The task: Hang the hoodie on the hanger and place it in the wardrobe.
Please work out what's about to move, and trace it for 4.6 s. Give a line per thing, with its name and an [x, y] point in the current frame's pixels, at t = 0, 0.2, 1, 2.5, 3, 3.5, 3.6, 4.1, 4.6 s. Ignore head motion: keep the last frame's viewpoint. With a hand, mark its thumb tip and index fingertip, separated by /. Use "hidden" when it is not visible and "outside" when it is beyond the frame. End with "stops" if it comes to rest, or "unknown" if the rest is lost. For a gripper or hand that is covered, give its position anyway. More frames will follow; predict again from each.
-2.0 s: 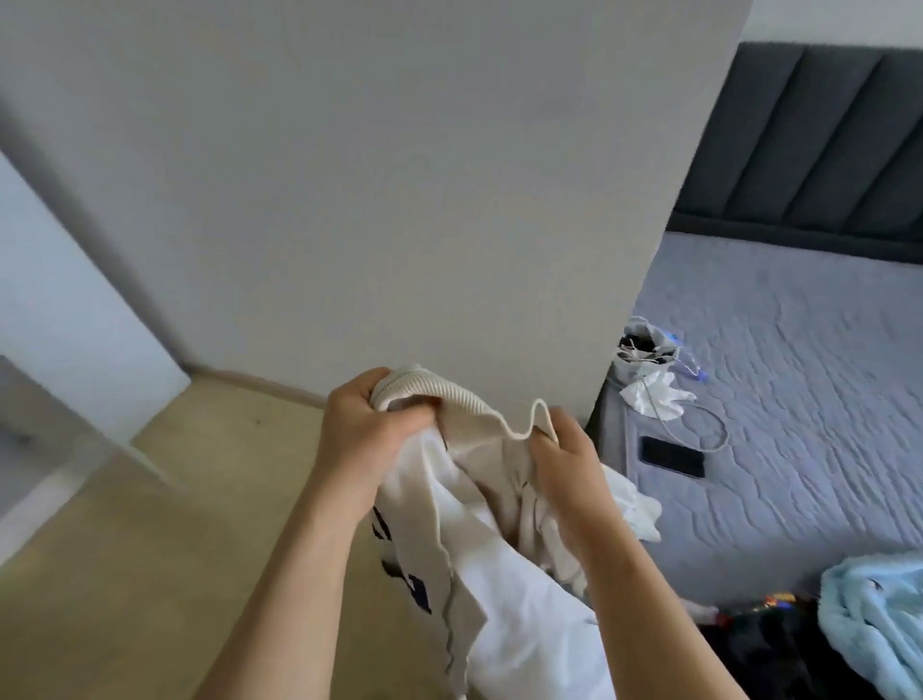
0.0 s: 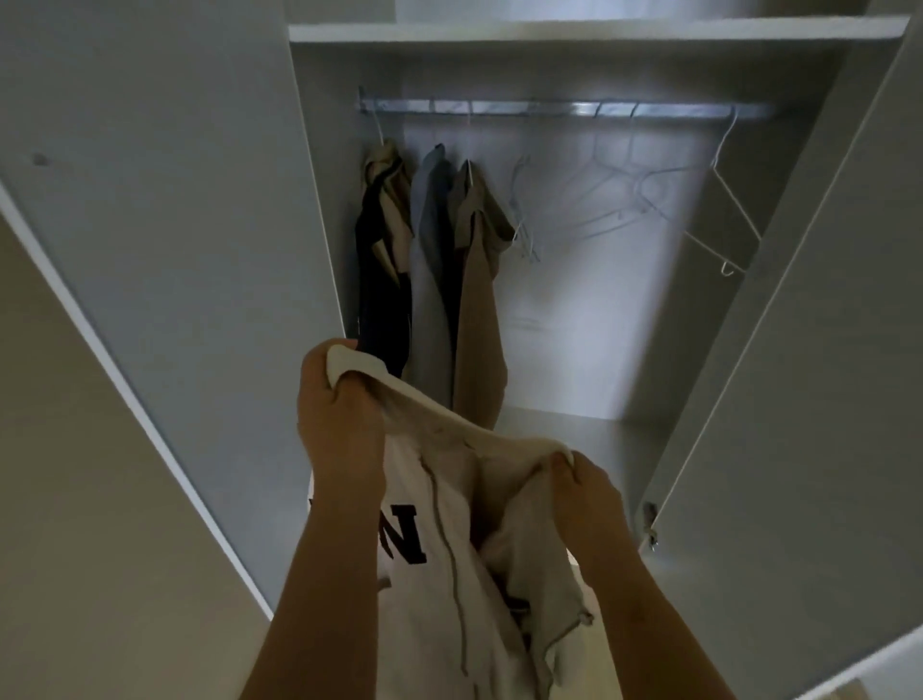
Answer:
cream hoodie with black lettering: [469, 548] [462, 460] [443, 275] [464, 256] [473, 260] [479, 266] [477, 268] [474, 267] [465, 264]
white wire hanger: [528, 217] [528, 217] [513, 180] [512, 192] [543, 198] [548, 198] [536, 201] [541, 186] [558, 193]
left hand: [341, 367]/[352, 341] [349, 329]/[360, 312] [407, 184]/[421, 182] [427, 179]/[437, 174] [440, 181]/[452, 177] [448, 187]/[458, 180] [446, 188]/[455, 181] [444, 188]/[456, 183] [430, 187]/[440, 183]

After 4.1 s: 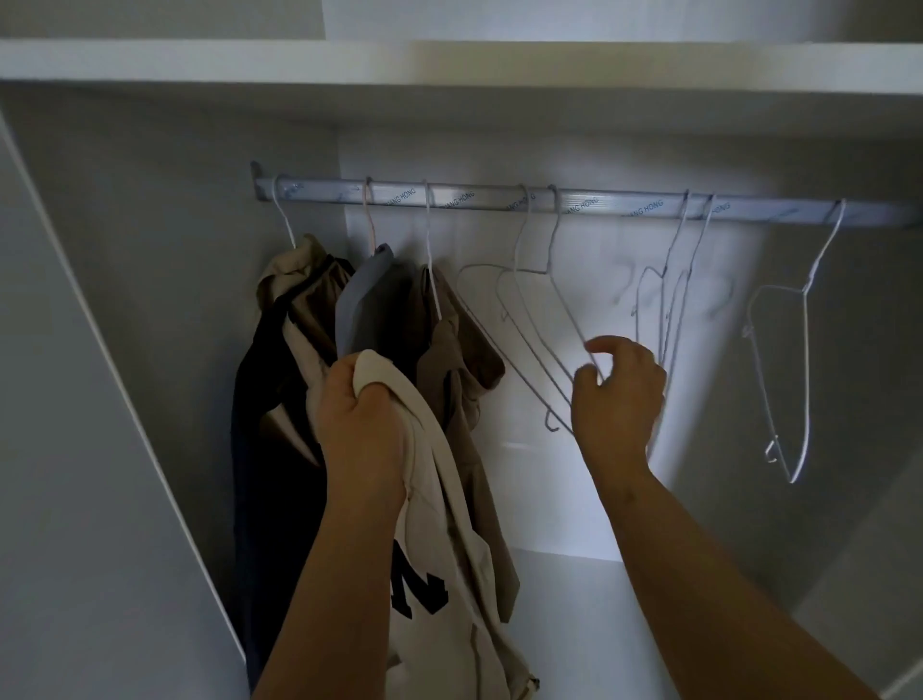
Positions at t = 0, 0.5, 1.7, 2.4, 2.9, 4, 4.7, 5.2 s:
cream hoodie with black lettering: [430, 546] [412, 523] [403, 642] outside outside outside [471, 683] [441, 675]
white wire hanger: [555, 339] [576, 333] [546, 463] [620, 650] outside [650, 668] [582, 484] [571, 511]
left hand: [368, 364]/[391, 357] [341, 357]/[362, 349] [358, 422]/[381, 412] [412, 473]/[438, 465] [360, 550]/[362, 564] [572, 577]/[520, 547] [470, 457]/[448, 466] [451, 468]/[426, 467]
right hand: [591, 360]/[593, 336] [572, 361]/[576, 319] [565, 539]/[590, 578] [619, 570]/[638, 624] [659, 622]/outside [610, 553]/[626, 634] [574, 605]/[579, 615] [487, 610]/[470, 624]

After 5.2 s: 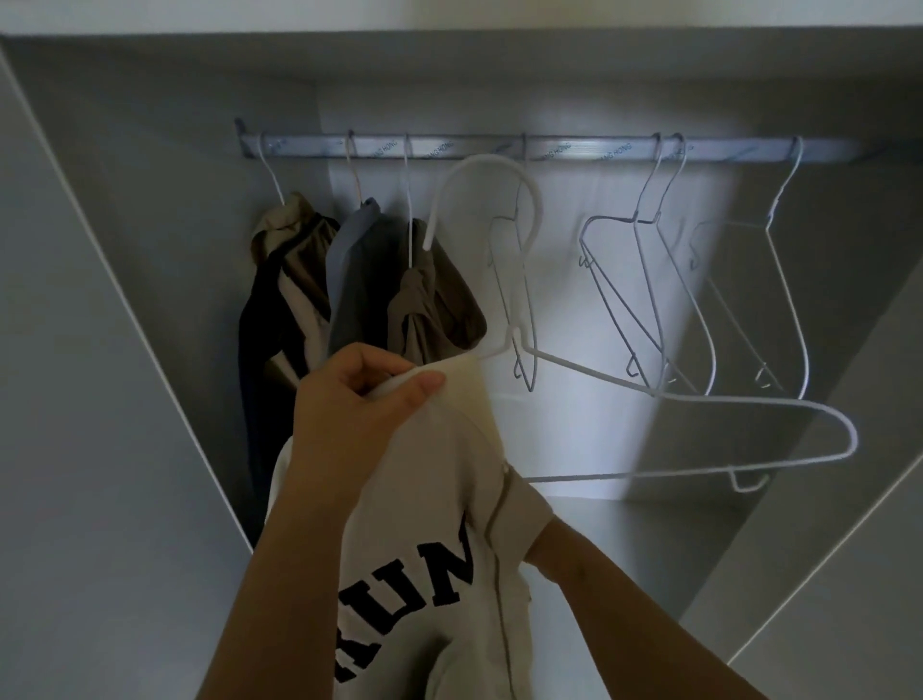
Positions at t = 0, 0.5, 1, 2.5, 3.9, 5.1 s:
cream hoodie with black lettering: [433, 541] [418, 545] [429, 536] [377, 493] [425, 529] [511, 567]
white wire hanger: [534, 404] [442, 399] [422, 368] [428, 322] [457, 355] [521, 414]
left hand: [433, 373]/[412, 371] [349, 364]/[335, 371] [335, 337]/[322, 344] [339, 290]/[323, 297] [384, 355]/[361, 363] [480, 428]/[465, 413]
right hand: [472, 506]/[458, 515] [519, 463]/[526, 491] [549, 486]/[568, 475] [474, 502]/[469, 506] [515, 392]/[507, 423] [564, 383]/[581, 444]

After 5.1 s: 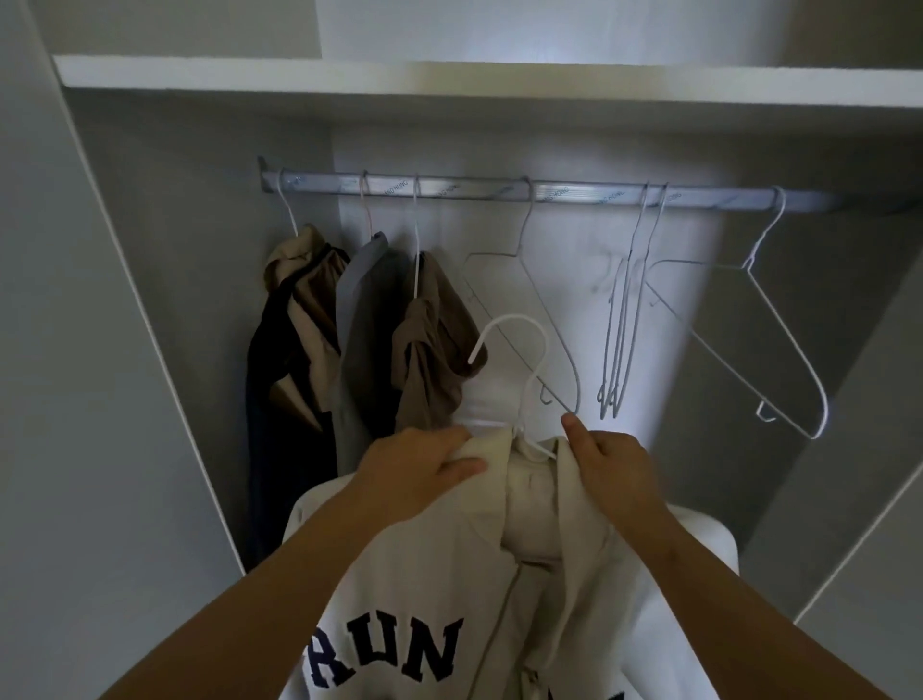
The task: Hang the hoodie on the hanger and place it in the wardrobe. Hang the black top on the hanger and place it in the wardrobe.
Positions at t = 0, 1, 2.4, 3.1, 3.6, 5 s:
cream hoodie with black lettering: [512, 592] [641, 636] [471, 389] [447, 444] [450, 498] hidden
white wire hanger: [522, 440] [670, 492] [476, 215] [468, 239] [468, 239] hidden
left hand: [483, 453]/[468, 439] [545, 480]/[551, 471] [403, 317]/[416, 297] [406, 334]/[408, 307] [467, 566]/[475, 558] unknown
right hand: [564, 412]/[580, 471] [693, 504]/[687, 527] [468, 245]/[470, 253] [472, 319]/[475, 325] [512, 583]/[507, 581] unknown

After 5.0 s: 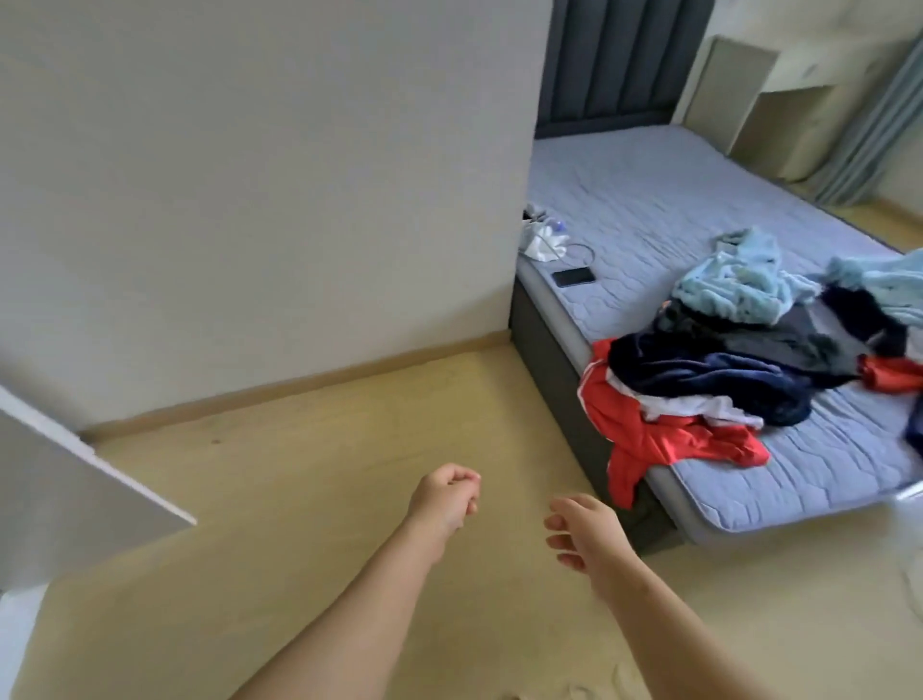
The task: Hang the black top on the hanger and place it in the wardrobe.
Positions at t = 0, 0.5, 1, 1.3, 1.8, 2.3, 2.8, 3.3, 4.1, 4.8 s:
black top with colorful print: [757, 339] [757, 339] [757, 339] [757, 339] [757, 339] [764, 342] [823, 293] [841, 240] [815, 326] [819, 308]
left hand: [471, 484]/[480, 482] [673, 427]/[690, 423] [749, 325]/[765, 323] [764, 325]/[780, 321] [738, 338]/[733, 339] [735, 330]/[727, 338] [827, 261]/[833, 266] outside [798, 241]/[803, 225] [901, 201]/[913, 170]
right hand: [550, 504]/[545, 508] [739, 469]/[737, 467] [814, 369]/[811, 367] [833, 356]/[831, 353] [827, 372]/[823, 373] [814, 370]/[813, 368] [869, 310]/[857, 295] [897, 193]/[916, 200] [869, 300]/[838, 288] [825, 232]/[807, 234]

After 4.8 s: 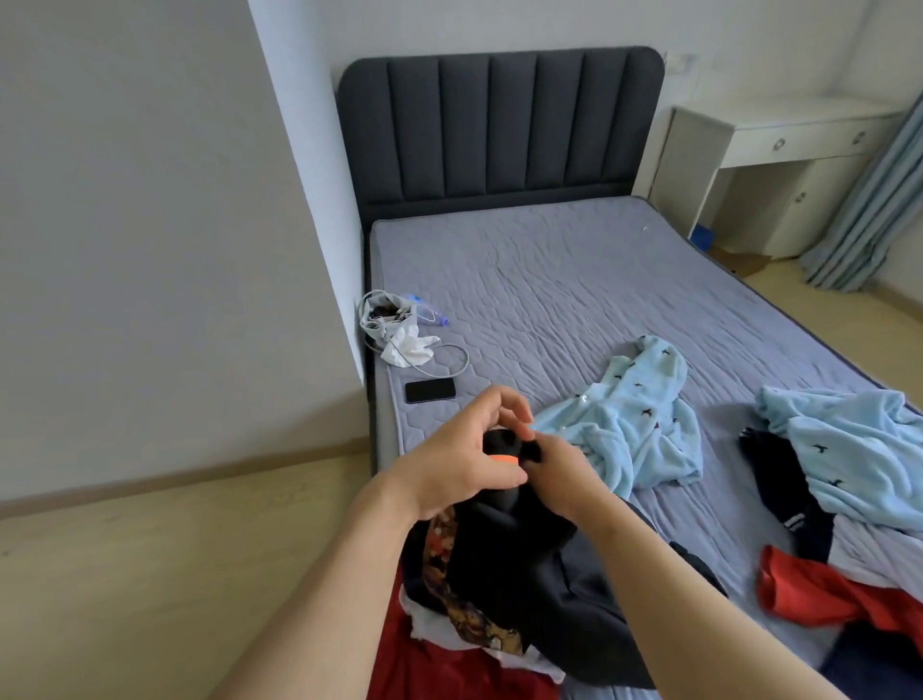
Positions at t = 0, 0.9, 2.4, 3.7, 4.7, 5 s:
black top with colorful print: [526, 570] [372, 351] hidden hidden hidden hidden
left hand: [522, 478]/[536, 428] [91, 186]/[107, 161] unknown
right hand: [519, 459]/[506, 452] [588, 102]/outside unknown

